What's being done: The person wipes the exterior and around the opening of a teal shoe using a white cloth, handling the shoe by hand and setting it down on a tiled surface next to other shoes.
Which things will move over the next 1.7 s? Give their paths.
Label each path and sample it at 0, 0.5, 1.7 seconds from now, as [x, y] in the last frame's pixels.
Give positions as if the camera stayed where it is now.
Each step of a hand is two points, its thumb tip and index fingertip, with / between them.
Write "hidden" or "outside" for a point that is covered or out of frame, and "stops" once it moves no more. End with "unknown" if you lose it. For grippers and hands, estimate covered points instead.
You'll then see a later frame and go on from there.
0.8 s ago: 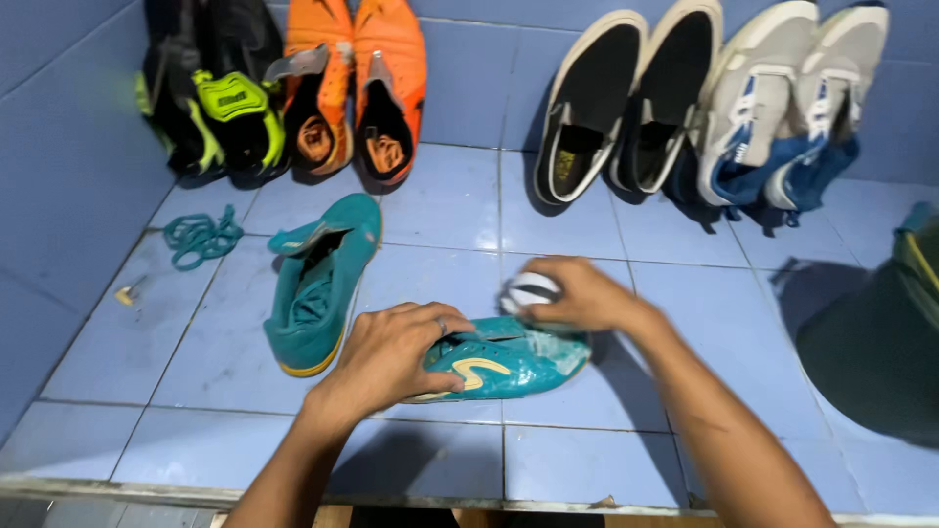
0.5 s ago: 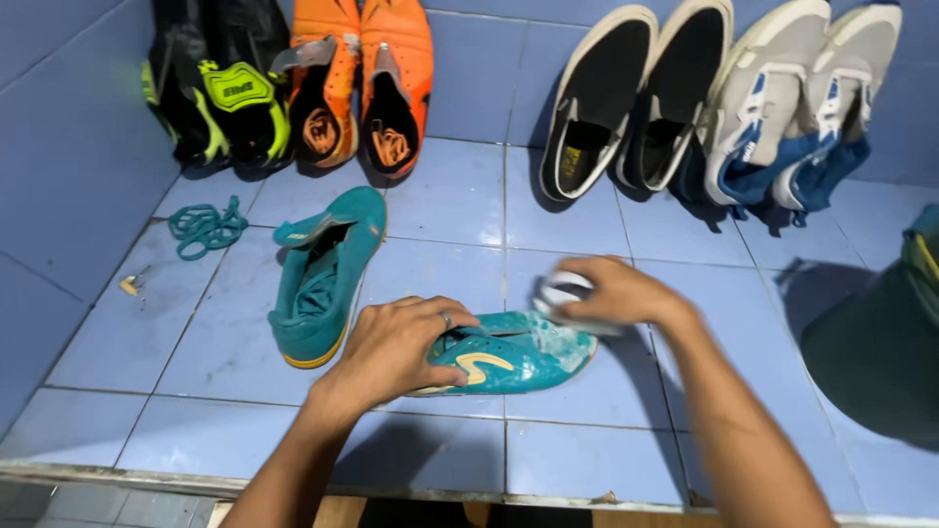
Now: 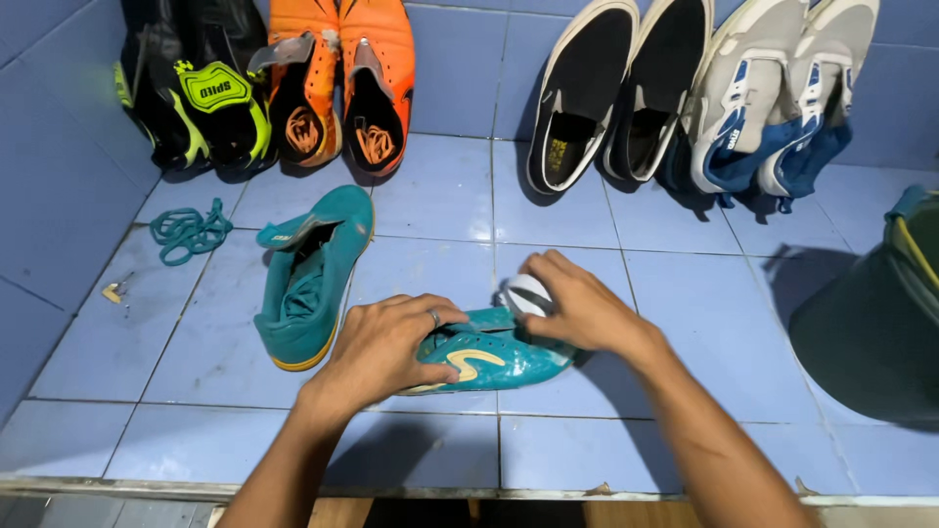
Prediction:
white and black scrubbing cloth: [527, 296] [562, 318] [549, 355]
right hand: [526, 337]/[523, 290] [566, 358]/[561, 308] [546, 394]/[546, 341]

